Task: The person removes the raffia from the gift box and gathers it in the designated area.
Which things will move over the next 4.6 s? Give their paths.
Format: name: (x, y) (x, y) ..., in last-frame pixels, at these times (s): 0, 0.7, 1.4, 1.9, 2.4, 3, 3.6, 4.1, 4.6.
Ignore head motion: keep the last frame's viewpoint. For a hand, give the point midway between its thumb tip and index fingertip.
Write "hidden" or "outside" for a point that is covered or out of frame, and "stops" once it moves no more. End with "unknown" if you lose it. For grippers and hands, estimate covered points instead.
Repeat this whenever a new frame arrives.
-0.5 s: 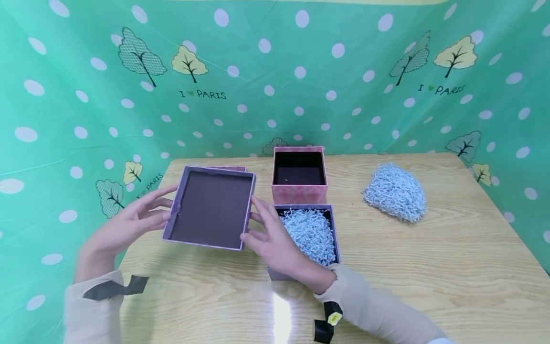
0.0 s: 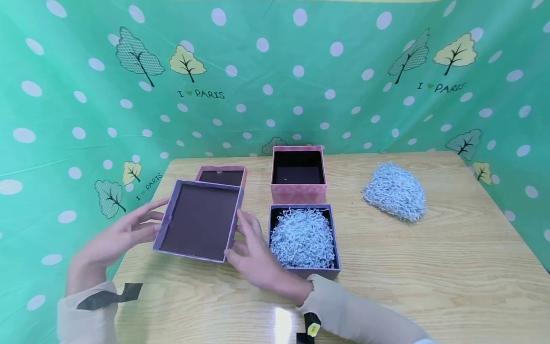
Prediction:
purple box lid: (198, 221) (194, 236) (194, 246) stops
left hand: (156, 214) (160, 229) (160, 239) (159, 240) (159, 242) (164, 231) (194, 206) (229, 200) (259, 212)
right hand: (227, 231) (217, 244) (216, 253) (216, 253) (213, 253) (207, 250) (226, 235) (268, 217) (285, 219)

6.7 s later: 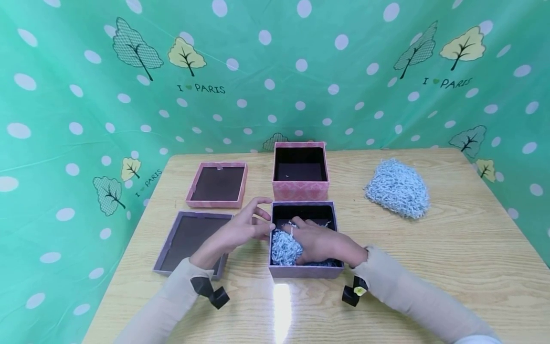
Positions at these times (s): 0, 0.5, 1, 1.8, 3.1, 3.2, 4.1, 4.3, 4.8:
clump of light blue raffia: (299, 245) (299, 244) (299, 238) (301, 226) (358, 206) (363, 208) (395, 226) (400, 232) (413, 244)
right hand: (283, 247) (284, 245) (289, 236) (298, 217) (360, 197) (365, 198) (396, 213) (401, 217) (412, 229)

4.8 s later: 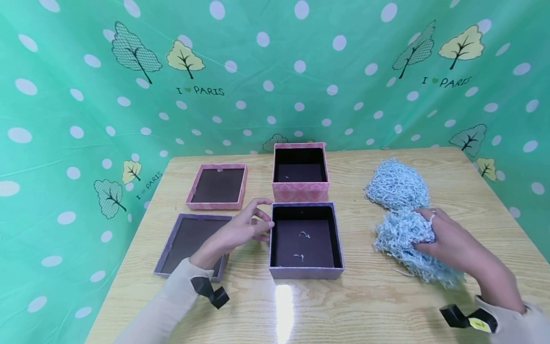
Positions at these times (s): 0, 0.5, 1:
clump of light blue raffia: (413, 245) (413, 251) (417, 256)
right hand: (412, 229) (412, 237) (419, 241)

